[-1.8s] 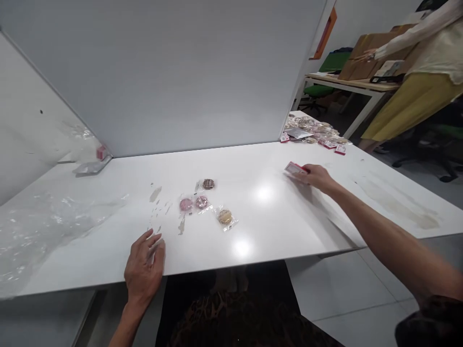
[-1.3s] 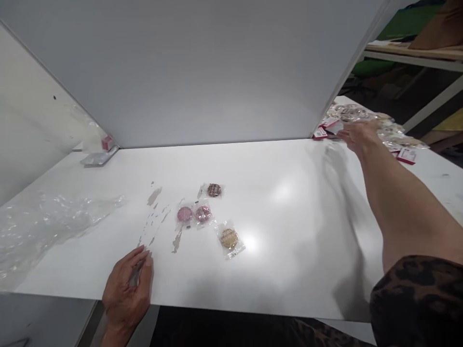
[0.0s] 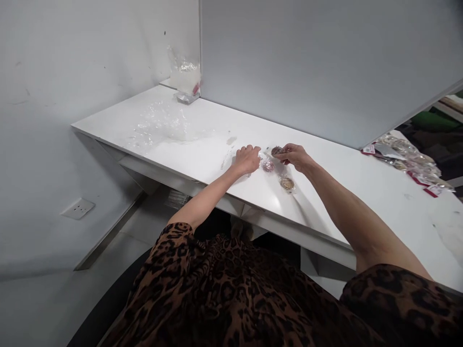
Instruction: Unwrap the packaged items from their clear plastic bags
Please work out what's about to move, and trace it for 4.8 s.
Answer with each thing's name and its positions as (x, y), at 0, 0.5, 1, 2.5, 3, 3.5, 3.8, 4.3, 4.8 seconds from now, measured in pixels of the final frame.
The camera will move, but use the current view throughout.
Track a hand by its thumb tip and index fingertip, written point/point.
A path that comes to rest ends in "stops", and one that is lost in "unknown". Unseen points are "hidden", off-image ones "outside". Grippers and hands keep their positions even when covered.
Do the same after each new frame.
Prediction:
wrapped brown round badge: (277, 152) (270, 172) (267, 176) (408, 156) hidden hidden hidden hidden hidden
wrapped pink round badge: hidden hidden (253, 151) (250, 146) (249, 145) (250, 146) (251, 146) (268, 156) (319, 162)
wrapped pink round badge: (268, 166) (273, 163) (278, 159) hidden hidden hidden hidden hidden hidden
wrapped gold round badge: (287, 183) (287, 183) (287, 183) (287, 183) (287, 183) (288, 186) (294, 172) (280, 163) (327, 166)
left hand: (258, 157)/(259, 150) (260, 158)/(259, 153) (258, 154)/(253, 152) (260, 148)/(252, 147) (257, 149)/(249, 149) unknown
right hand: (268, 156)/(285, 151) (265, 164)/(271, 163) (269, 160)/(283, 159) (404, 141)/(402, 149) (350, 162)/(353, 163) (284, 188)/(281, 181) (292, 173)/(294, 178) (277, 161)/(277, 162) (324, 167)/(321, 167)

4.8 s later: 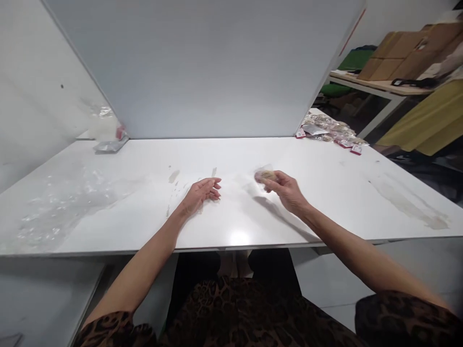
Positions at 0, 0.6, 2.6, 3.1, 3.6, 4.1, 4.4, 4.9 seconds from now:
purple printed cards: hidden hidden (130, 141) (216, 166) (225, 175) (241, 167) (246, 157) (230, 162)
large clear plastic bag: hidden hidden (137, 140) (220, 167) (224, 165) (251, 156) (260, 152) (248, 155)
red and white paper tags: (120, 133) (120, 133) (135, 150) (214, 179) (221, 181) (228, 184) hidden hidden
small clear plastic bag: hidden hidden (132, 164) (194, 166) (202, 186) (224, 178) (219, 160) (209, 160)
silver foil pouch: (109, 147) (109, 147) (112, 164) (180, 182) (188, 189) (196, 184) stops
left hand: (216, 181)/(221, 182) (216, 184)/(217, 185) (130, 157)/(125, 147) (206, 180)/(209, 165) (221, 175)/(217, 166) (217, 153)/(213, 147) (235, 159)/(240, 178) (232, 167)/(230, 162)
right hand: (264, 180)/(264, 178) (314, 125)/(323, 124) (242, 239)/(224, 225) (232, 236)/(220, 226) (224, 162)/(233, 155) (262, 151)/(264, 151) (273, 146)/(274, 145) (270, 144)/(271, 148)

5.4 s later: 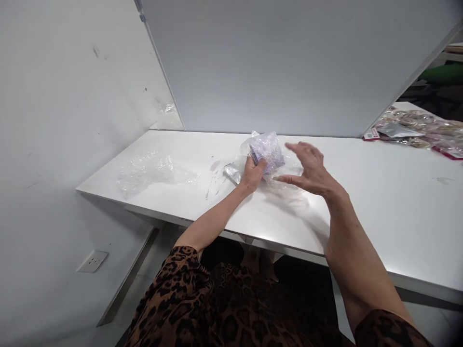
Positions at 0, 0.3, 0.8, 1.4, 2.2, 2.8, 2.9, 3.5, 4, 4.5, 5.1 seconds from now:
purple printed cards: (267, 152) (274, 162) (294, 173) (279, 160) (288, 178) (289, 184) (287, 186) (285, 185) (291, 189) (292, 192) (290, 196)
large clear plastic bag: (276, 169) (285, 170) (287, 182) (278, 174) (276, 173) (288, 172) (287, 174) (278, 179) (277, 179) (277, 179) (277, 174)
left hand: (269, 155)/(261, 152) (275, 159)/(270, 157) (284, 170)/(287, 164) (273, 153)/(275, 156) (283, 162)/(269, 168) (273, 161)/(278, 157) (273, 162)/(279, 157) (282, 166)/(287, 161) (291, 173)/(290, 173) (293, 173)/(290, 175) (293, 173)/(287, 176)
right hand: (278, 173)/(284, 152) (305, 153)/(312, 152) (377, 140)/(379, 141) (280, 166)/(291, 153) (289, 178)/(307, 158) (332, 185)/(345, 177) (308, 196)/(305, 190) (284, 184)/(293, 170) (296, 197)/(292, 184) unknown

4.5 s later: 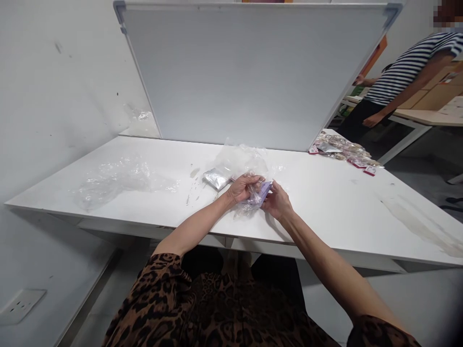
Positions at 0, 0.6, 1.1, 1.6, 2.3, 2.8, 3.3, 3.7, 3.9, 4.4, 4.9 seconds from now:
purple printed cards: (263, 193) (261, 197) (298, 189) (301, 202) stops
large clear plastic bag: (251, 183) (250, 179) (254, 172) (248, 171) (237, 180) (127, 177) (112, 176) stops
red and white paper tags: hidden hidden hidden hidden (199, 197) (213, 191) (227, 185) (233, 186) (244, 181) (268, 182) (283, 194)
small clear plastic bag: hidden hidden hidden hidden (237, 162) (227, 177) (238, 163) (251, 165) stops
left hand: (263, 177)/(261, 179) (262, 177)/(258, 180) (231, 156)/(227, 157) (229, 156)/(227, 156) (244, 182)/(243, 173) (108, 173)/(101, 160) (103, 177)/(70, 153) (231, 186)/(228, 181) (246, 183)/(236, 174) (253, 186)/(251, 177) (262, 182)/(254, 174)

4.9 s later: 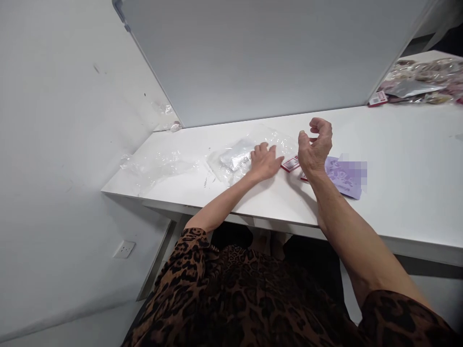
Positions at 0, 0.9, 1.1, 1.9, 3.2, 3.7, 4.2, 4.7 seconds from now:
small clear plastic bag: (276, 143) (266, 154) (248, 141) (150, 128) (134, 178) stops
silver foil pouch: (237, 155) (237, 155) (237, 155) (237, 155) (245, 152) (239, 138) (265, 144) (264, 151)
clear plastic pouch sleeve: hidden hidden hidden (234, 158) (238, 154) (237, 134) (261, 140) (257, 151)
left hand: (284, 157)/(275, 149) (237, 167)/(223, 153) (250, 173)/(231, 147) (135, 113)/(140, 109) (242, 165)/(232, 149) (232, 143)/(236, 143) (253, 146)/(255, 145) unknown
right hand: (301, 134)/(307, 116) (285, 151)/(284, 148) (268, 152)/(267, 151) (258, 176)/(254, 173) (256, 170)/(255, 168) (256, 160)/(259, 159) (271, 141)/(273, 149) (261, 153)/(268, 153)

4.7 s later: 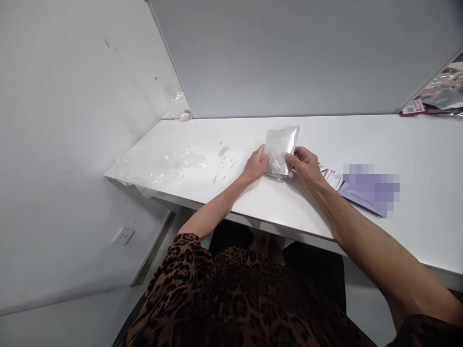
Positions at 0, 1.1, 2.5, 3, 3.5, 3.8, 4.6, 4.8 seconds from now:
silver foil pouch: (280, 151) (268, 156) (274, 165) (268, 160) (269, 157) (279, 163) (281, 167) (293, 171)
clear plastic pouch sleeve: (280, 151) (250, 168) (265, 168) (258, 176) (251, 168) (262, 167) (269, 183) (273, 184)
right hand: (281, 154)/(287, 154) (275, 182)/(274, 185) (287, 113)/(298, 117) (275, 143)/(281, 145) (276, 144)/(277, 145) (280, 158)/(284, 148) (279, 151)/(285, 149) (278, 152)/(284, 154)

